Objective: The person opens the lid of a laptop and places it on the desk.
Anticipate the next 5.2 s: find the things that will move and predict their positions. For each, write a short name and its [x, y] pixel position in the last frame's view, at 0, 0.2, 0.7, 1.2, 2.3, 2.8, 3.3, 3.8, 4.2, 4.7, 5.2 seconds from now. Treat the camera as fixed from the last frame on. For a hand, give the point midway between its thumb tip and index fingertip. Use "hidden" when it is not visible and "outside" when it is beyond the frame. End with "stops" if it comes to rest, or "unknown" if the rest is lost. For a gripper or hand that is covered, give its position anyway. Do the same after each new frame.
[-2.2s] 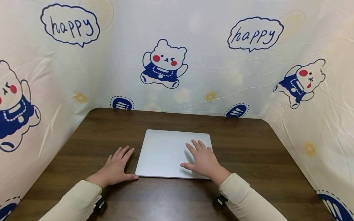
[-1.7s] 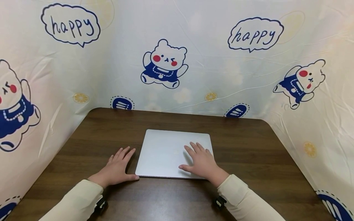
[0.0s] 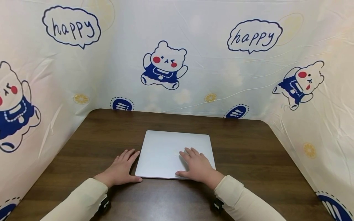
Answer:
right hand: [173, 163] [173, 164] [172, 166] stops

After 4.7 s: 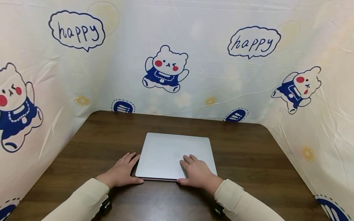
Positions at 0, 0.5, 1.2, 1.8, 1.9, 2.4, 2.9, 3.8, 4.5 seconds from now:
right hand: [174, 171] [174, 171] [175, 170] [176, 170] [176, 170] [176, 170] [177, 169] [177, 165] [178, 163]

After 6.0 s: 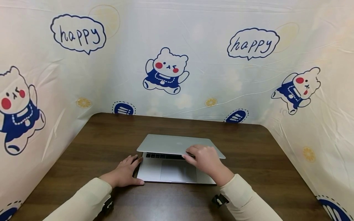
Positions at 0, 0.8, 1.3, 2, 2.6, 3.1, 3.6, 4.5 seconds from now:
right hand: [180, 155] [180, 151] [182, 148] [187, 145] [189, 143] [192, 142] [194, 139] [195, 135]

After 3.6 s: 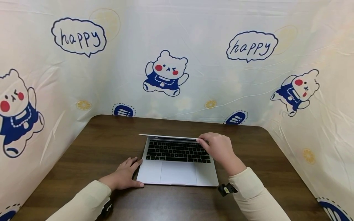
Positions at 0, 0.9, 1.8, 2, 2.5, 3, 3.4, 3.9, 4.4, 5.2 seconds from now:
silver laptop: [179, 158] [179, 156] [179, 155] [179, 155] [178, 154] [179, 153] [179, 152] stops
right hand: [194, 141] [195, 137] [199, 134] [200, 133] [201, 131] [201, 129] [201, 127] [201, 125] [201, 123] [201, 120]

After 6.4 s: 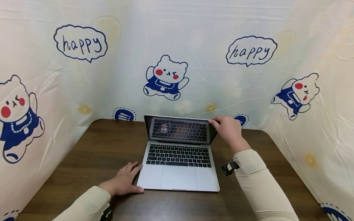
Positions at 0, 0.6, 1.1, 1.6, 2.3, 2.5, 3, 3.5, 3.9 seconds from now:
right hand: [206, 122] [209, 120] [211, 119] [211, 117] [211, 114] [211, 114] [210, 112] stops

